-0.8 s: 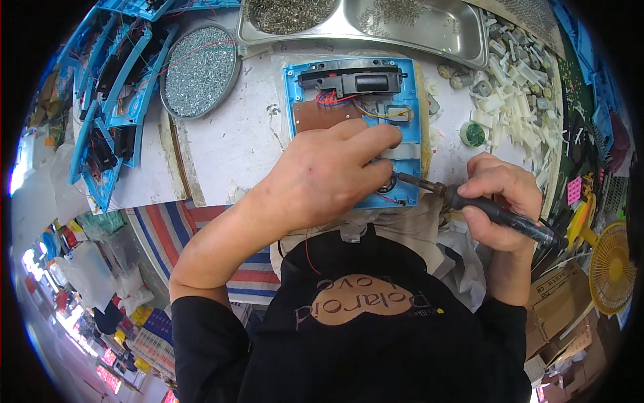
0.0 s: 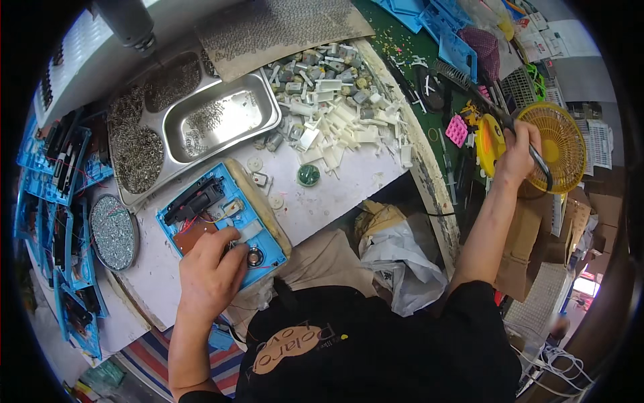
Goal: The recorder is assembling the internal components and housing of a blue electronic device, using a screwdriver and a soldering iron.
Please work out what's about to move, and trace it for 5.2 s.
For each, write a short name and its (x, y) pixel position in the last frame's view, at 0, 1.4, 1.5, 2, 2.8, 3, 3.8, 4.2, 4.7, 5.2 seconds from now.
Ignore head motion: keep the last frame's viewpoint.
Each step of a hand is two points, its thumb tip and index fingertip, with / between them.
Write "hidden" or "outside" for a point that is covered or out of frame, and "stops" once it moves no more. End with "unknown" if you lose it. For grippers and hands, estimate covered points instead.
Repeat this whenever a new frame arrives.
black-handled soldering iron: (508, 123) (448, 94) (440, 91) (440, 91) (440, 91) (440, 91) (440, 91) (440, 91) hidden hidden
blue plastic housing cover: hidden hidden hidden outside outside (314, 68) (221, 229) (212, 240) (214, 236) (215, 232)
left hand: (244, 258)/(243, 247) (230, 238)/(226, 214) (231, 240)/(226, 214) (224, 237)/(227, 212) (223, 200)/(213, 178) (237, 241)/(221, 195) (217, 256)/(168, 220) (215, 268)/(168, 243) (221, 279)/(176, 242) (229, 299)/(177, 241)
right hand: (519, 120)/(518, 123) (252, 206)/(253, 200) (253, 227)/(255, 219) (402, 7)/outside (479, 19)/(488, 14) (389, 127)/(404, 107) (288, 235)/(275, 199) (275, 239)/(248, 209) (281, 245)/(241, 207) (293, 258)/(242, 211)

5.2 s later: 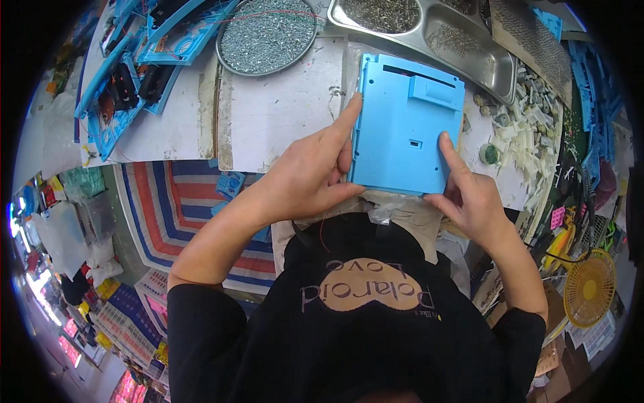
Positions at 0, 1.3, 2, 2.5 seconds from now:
left hand: (353, 191)/(355, 97) (267, 34)/(259, 37) (365, 88)/(367, 78) (368, 90)/(370, 77)
right hand: (431, 201)/(442, 132) (292, 10)/outside (464, 85)/(463, 78) (466, 82)/(464, 79)

